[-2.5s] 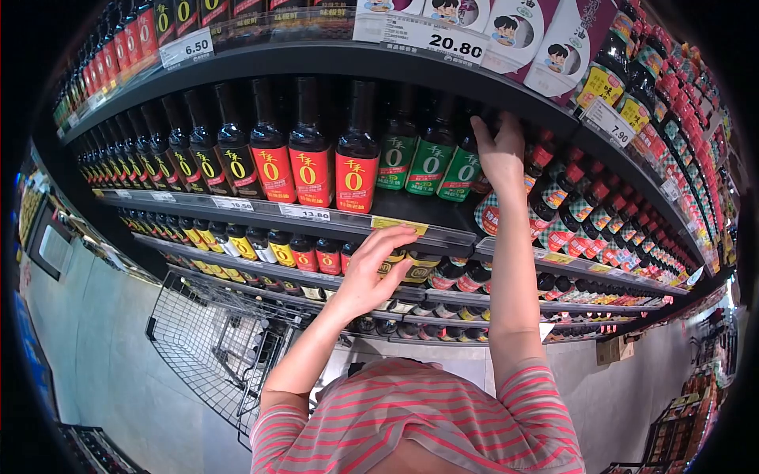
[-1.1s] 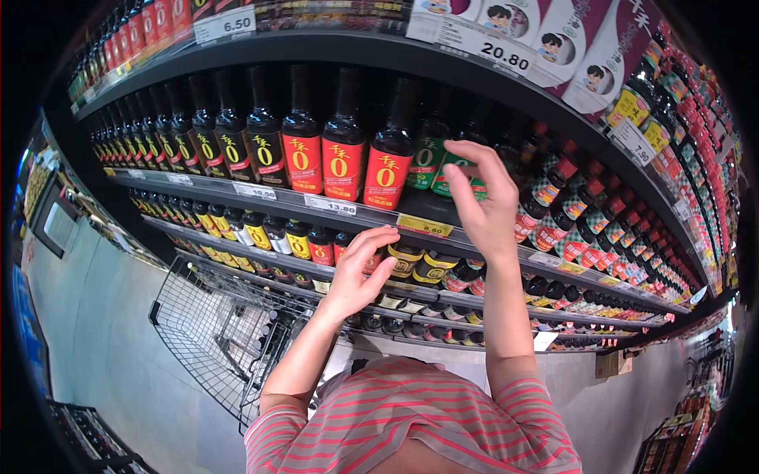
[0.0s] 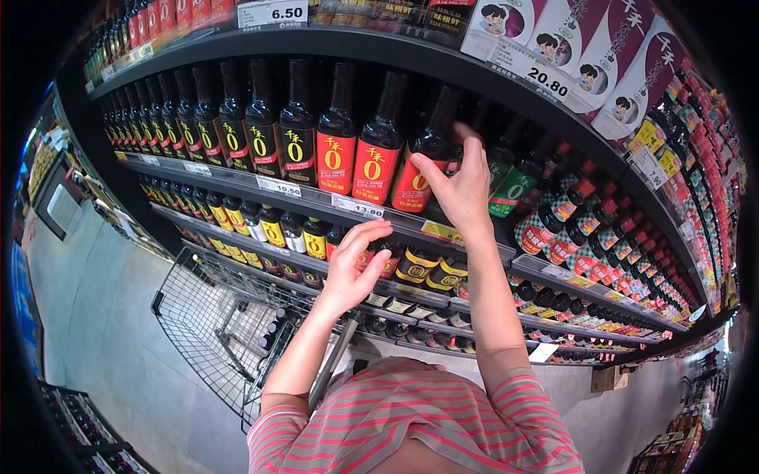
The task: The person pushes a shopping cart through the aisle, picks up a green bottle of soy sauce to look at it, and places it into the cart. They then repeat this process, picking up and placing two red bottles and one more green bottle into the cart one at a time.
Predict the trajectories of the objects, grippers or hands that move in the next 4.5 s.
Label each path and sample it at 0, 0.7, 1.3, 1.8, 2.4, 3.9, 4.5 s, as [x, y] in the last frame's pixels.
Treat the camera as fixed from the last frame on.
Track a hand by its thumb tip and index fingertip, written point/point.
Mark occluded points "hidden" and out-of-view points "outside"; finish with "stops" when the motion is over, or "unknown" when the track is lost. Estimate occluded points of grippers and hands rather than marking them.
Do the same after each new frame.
red-label soy sauce bottle: [425, 160] [425, 162] [427, 161] [427, 161] [427, 161] [521, 239] [426, 272]
left hand: [386, 254]/[389, 231] [384, 262]/[389, 239] [384, 272]/[390, 251] [394, 277]/[400, 255] [405, 265]/[409, 237] [466, 281]/[460, 220] [443, 349]/[409, 289]
right hand: [416, 159]/[457, 126] [422, 162]/[456, 129] [464, 175]/[476, 158] [473, 183]/[480, 170] [492, 155]/[492, 147] [550, 246]/[579, 201] [417, 216]/[415, 202]

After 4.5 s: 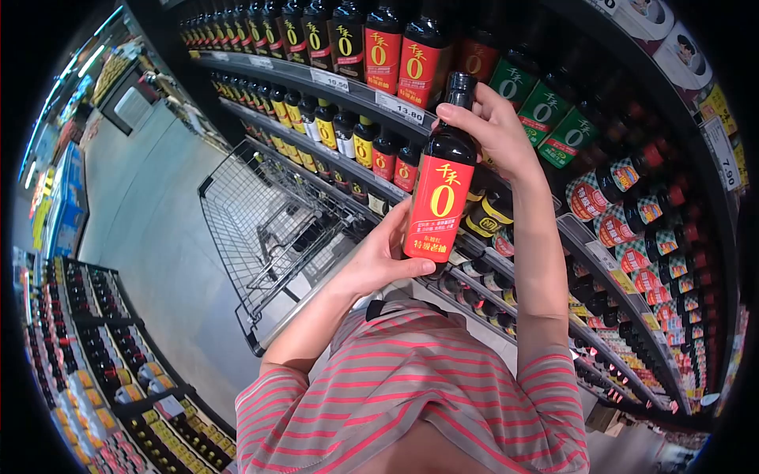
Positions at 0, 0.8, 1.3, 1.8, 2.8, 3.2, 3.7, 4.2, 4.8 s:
red-label soy sauce bottle: [445, 178] [359, 215] [234, 211] [269, 246] [286, 255] stops
red-label soy sauce bottle: [421, 57] [421, 57] [421, 57] [421, 57] [421, 57] [421, 57] [421, 57] [421, 57] [440, 57]
left hand: [437, 270]/[426, 196] [363, 267]/[330, 223] [241, 259]/[221, 249] [242, 275]/[230, 266] [245, 273]/[235, 264] [257, 248]/[246, 233] [348, 171]/[343, 141] [412, 122]/[398, 71] [426, 130]/[418, 75]
right hand: [441, 108]/[450, 104] [370, 194]/[354, 158] [232, 206]/[232, 195] [265, 245]/[261, 234] [256, 220]/[261, 215] [285, 207]/[282, 201] [364, 173]/[358, 159] [450, 35]/[467, 13] [446, 19]/[464, 1]

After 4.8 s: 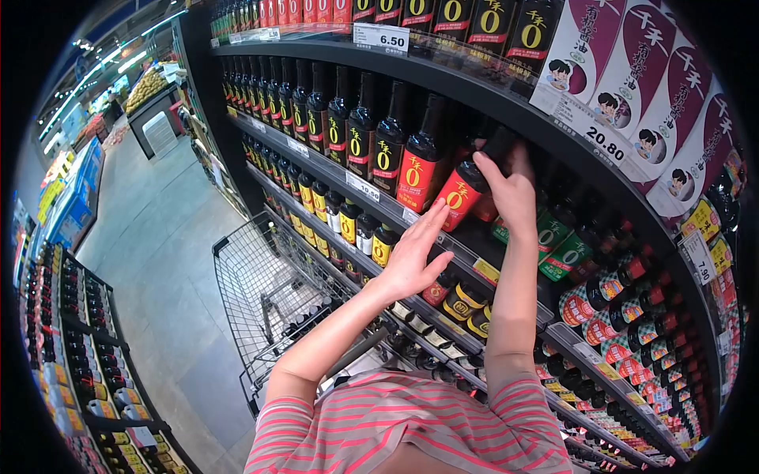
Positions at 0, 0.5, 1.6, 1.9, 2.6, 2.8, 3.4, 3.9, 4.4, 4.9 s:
red-label soy sauce bottle: [466, 187] [496, 209] [507, 256] [435, 281] [336, 298] [305, 303] [253, 314] [271, 334] [274, 342] [277, 340]
left hand: [447, 255]/[446, 205] [467, 242]/[467, 196] [473, 269]/[493, 223] [407, 313]/[406, 258] [331, 352]/[318, 310] [304, 348]/[287, 314] [264, 354]/[258, 344] stops
right hand: [478, 156]/[494, 133] [519, 200]/[528, 185] [531, 277]/[568, 249] [474, 274]/[488, 242] [331, 258]/[330, 251] [291, 265]/[291, 260] [247, 311]/[246, 302] [271, 338]/[266, 328] [278, 343]/[266, 339] [270, 316]/[269, 310]

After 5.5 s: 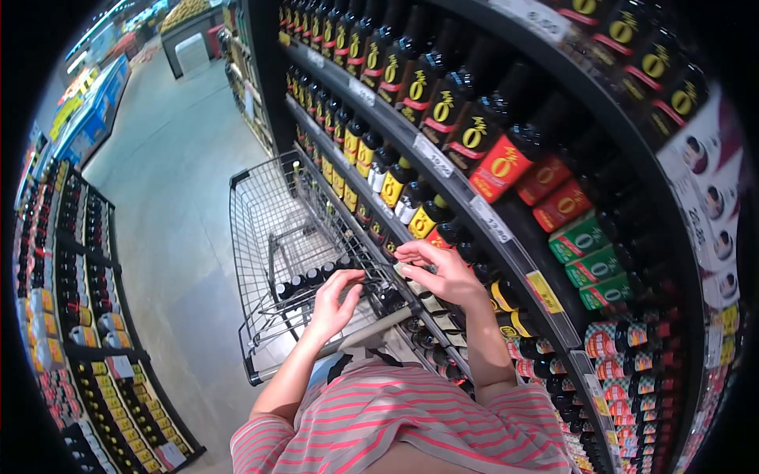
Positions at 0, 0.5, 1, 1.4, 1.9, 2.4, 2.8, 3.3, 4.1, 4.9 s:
left hand: [358, 288]/[360, 275] [443, 264]/[452, 237] [479, 239]/[491, 202] [489, 233]/[504, 193] [490, 231]/[506, 191] [497, 229]/[508, 185] [500, 216]/[510, 168] [490, 219]/[503, 177] [492, 219]/[506, 179] [488, 221]/[499, 189]
right hand: [404, 272]/[400, 253] [499, 249]/[502, 227] [536, 178]/[547, 153] [551, 128]/[565, 105] [548, 150]/[566, 125] [519, 185]/[542, 161] [510, 195]/[525, 176] [513, 196]/[534, 170] stops

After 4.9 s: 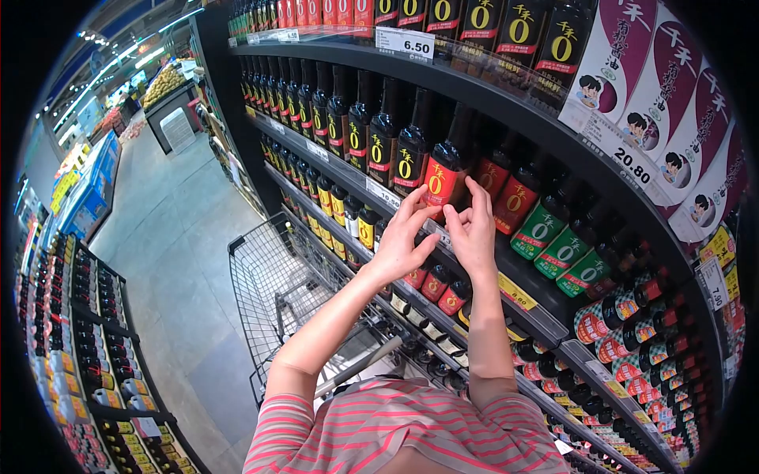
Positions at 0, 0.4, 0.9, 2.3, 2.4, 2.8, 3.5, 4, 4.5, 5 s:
red-label soy sauce bottle: [446, 168] [447, 168] [446, 167] [443, 171] [445, 173] [455, 181] [463, 226] [400, 262] [305, 283] [273, 298]
left hand: [435, 238]/[438, 207] [434, 239]/[436, 208] [436, 243]/[436, 207] [433, 237]/[434, 206] [435, 238]/[436, 206] [432, 228]/[432, 189] [432, 286]/[427, 215] [413, 337]/[393, 268] [304, 311]/[274, 275] [260, 348]/[251, 337]

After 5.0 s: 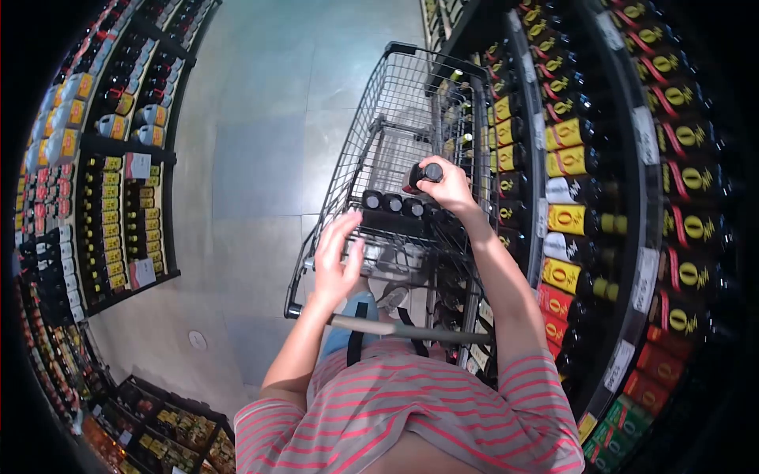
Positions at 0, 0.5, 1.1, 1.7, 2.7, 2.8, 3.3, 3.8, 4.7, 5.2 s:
red-label soy sauce bottle: [421, 177] [375, 167] [362, 177] stops
black-label soy sauce bottle: [690, 321] [690, 321] [690, 321] [690, 321] [690, 305] [686, 296] [671, 354] [653, 386] [430, 183] [389, 173]
left hand: [359, 240]/[359, 218] [367, 245]/[368, 221] [368, 247]/[370, 224] [368, 246]/[372, 230] [631, 361]/[674, 345] [630, 359]/[673, 341] [638, 349]/[678, 334] [643, 373]/[678, 369] [377, 221]/[371, 187] [364, 240]/[364, 218]
right hand: [420, 184]/[422, 168] [369, 174]/[372, 160] [360, 189]/[361, 169] [439, 201]/[440, 182] unknown

